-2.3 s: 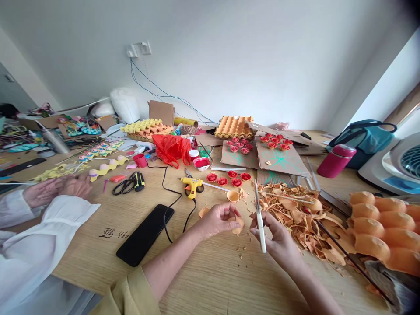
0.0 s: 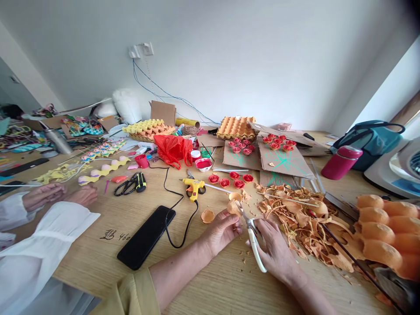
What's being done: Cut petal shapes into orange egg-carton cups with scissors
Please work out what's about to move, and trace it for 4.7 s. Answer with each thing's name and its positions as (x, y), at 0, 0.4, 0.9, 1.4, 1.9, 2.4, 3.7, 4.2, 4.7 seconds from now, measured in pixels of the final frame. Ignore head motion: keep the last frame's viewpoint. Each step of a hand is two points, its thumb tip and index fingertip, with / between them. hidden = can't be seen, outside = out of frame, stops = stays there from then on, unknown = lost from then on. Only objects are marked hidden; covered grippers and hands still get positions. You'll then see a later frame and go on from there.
white-handled scissors: (252, 234) (253, 236) (254, 237) (254, 238) (254, 237) (260, 226) (262, 238) (267, 228) (257, 233)
orange egg-carton cup: (234, 208) (236, 210) (237, 211) (236, 208) (236, 207) (238, 209) (242, 223) (243, 223) (233, 210)
left hand: (239, 217)/(234, 218) (242, 221)/(239, 221) (243, 222)/(239, 223) (241, 219)/(238, 218) (240, 217)/(239, 215) (241, 219)/(241, 211) (240, 221)/(245, 215) (244, 223)/(244, 216) (237, 212)/(235, 211)
right hand: (248, 238)/(255, 240) (247, 241)/(250, 239) (248, 242)/(253, 242) (249, 241)/(259, 245) (250, 240)/(261, 246) (251, 230)/(254, 234) (263, 235)/(255, 253) (266, 224)/(257, 236) (253, 234)/(263, 242)

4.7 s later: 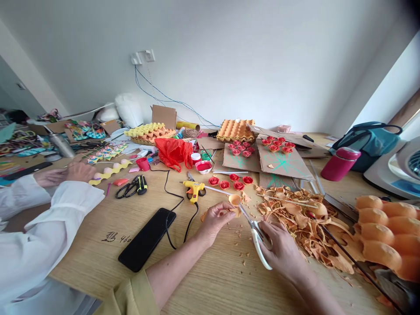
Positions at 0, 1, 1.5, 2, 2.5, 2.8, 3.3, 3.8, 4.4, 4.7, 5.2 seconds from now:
white-handled scissors: (257, 234) (255, 235) (254, 238) (254, 238) (255, 239) (255, 240) (256, 240) (256, 233) (264, 226) (265, 225) (269, 221)
orange egg-carton cup: (232, 212) (236, 215) (239, 219) (239, 219) (239, 219) (236, 218) (229, 216) (234, 217) (240, 231) (244, 233) (246, 223)
left hand: (236, 213)/(234, 212) (241, 216)/(241, 214) (243, 222)/(243, 219) (243, 222)/(244, 220) (244, 223)/(247, 221) (245, 223)/(245, 223) (240, 221)/(243, 224) (239, 221)/(241, 221) (249, 242)/(249, 223) (253, 254)/(254, 221) (250, 235)/(247, 211)
right hand: (252, 235)/(262, 243) (254, 236)/(258, 238) (251, 240)/(256, 236) (255, 242)/(256, 237) (253, 242)/(258, 243) (252, 242)/(260, 244) (252, 242)/(261, 247) (254, 234)/(263, 244) (251, 235)/(253, 230) (252, 236)/(256, 230) (254, 230)/(257, 225)

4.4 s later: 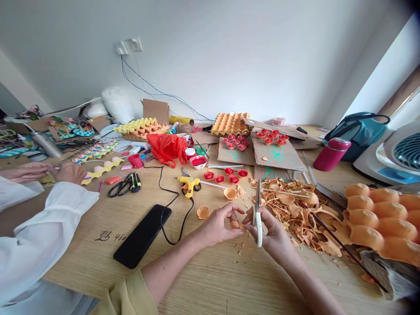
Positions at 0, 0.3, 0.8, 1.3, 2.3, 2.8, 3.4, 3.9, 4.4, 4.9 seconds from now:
white-handled scissors: (258, 217) (259, 216) (263, 212) (262, 213) (246, 229) stops
orange egg-carton cup: (235, 223) (239, 226) (241, 216) (238, 213) (228, 202) (230, 204) (231, 206) (231, 204) (228, 201) (227, 199)
left hand: (243, 234)/(244, 216) (247, 244)/(249, 214) (244, 227)/(241, 204) (241, 221)/(238, 199) (231, 208)/(226, 193) (235, 211)/(229, 197) (237, 212)/(231, 198) (235, 213)/(229, 197) (233, 208)/(227, 193) (230, 205)/(224, 191)
right hand: (245, 227)/(247, 222) (246, 227)/(250, 221) (248, 222)/(251, 217) (247, 224)/(251, 221) (240, 232)/(247, 236) (240, 234)/(244, 239) (241, 233)/(243, 238) (243, 231)/(248, 240) stops

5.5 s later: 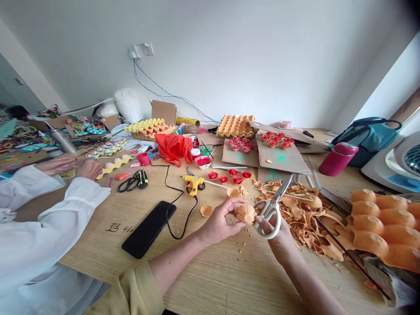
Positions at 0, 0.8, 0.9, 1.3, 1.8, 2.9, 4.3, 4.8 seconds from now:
white-handled scissors: (271, 211) (272, 210) (272, 210) (269, 211) (268, 211) (266, 212) (280, 208) (295, 206)
orange egg-carton cup: (245, 214) (212, 195) (214, 197) (215, 203) (215, 201) (217, 200) (200, 208) (200, 208)
orange egg-carton cup: (206, 210) (206, 210) (206, 210) (206, 210) (206, 210) (216, 203) (200, 210) (200, 210)
left hand: (247, 226)/(246, 203) (207, 199)/(207, 200) (209, 201)/(210, 203) (210, 203)/(212, 205) (202, 210)/(200, 212) (216, 197)/(212, 195) (255, 238)/(235, 212) unknown
right hand: (256, 216)/(257, 209) (257, 216)/(259, 211) (256, 218)/(259, 212) (254, 220)/(256, 213) (252, 221)/(255, 214) (249, 224)/(253, 215) (265, 215)/(264, 213) (279, 209)/(276, 209)

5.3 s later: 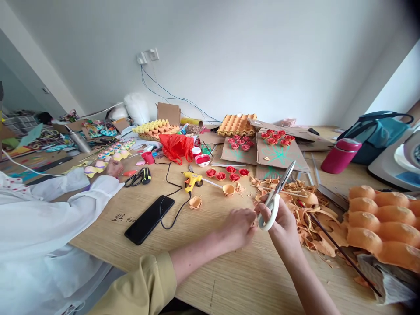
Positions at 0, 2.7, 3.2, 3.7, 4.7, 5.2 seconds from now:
white-handled scissors: (273, 201) (253, 226) (253, 226) (253, 226) (256, 223) (257, 215)
orange egg-carton cup: (228, 190) (224, 206) (224, 205) (215, 192) stops
orange egg-carton cup: hidden (228, 209) (227, 208) (227, 207) (227, 207) (236, 209)

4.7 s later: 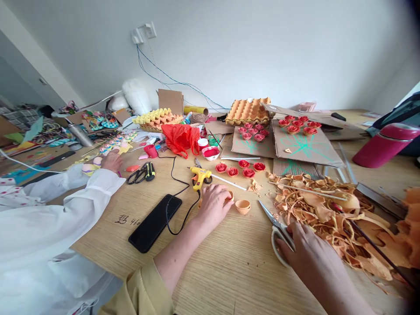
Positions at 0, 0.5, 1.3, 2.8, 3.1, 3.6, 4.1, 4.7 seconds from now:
white-handled scissors: (278, 229) (283, 223) (288, 220) (292, 220) (298, 219) (296, 220) (299, 220) (294, 218)
orange egg-carton cup: (243, 207) (253, 210) (263, 221) (257, 217) (265, 219) (262, 216) (263, 218) (261, 216)
left hand: (233, 201)/(231, 201) (249, 216)/(251, 210) (269, 240)/(271, 208) (262, 232)/(268, 209) (265, 227)/(265, 211) (257, 216)/(262, 208) (265, 228)/(266, 211) (266, 227)/(262, 210)
right hand: (282, 238)/(289, 238) (283, 228)/(286, 230) (269, 229)/(270, 219) (274, 222)/(276, 212) (277, 220)/(280, 212) (274, 224)/(278, 214) stops

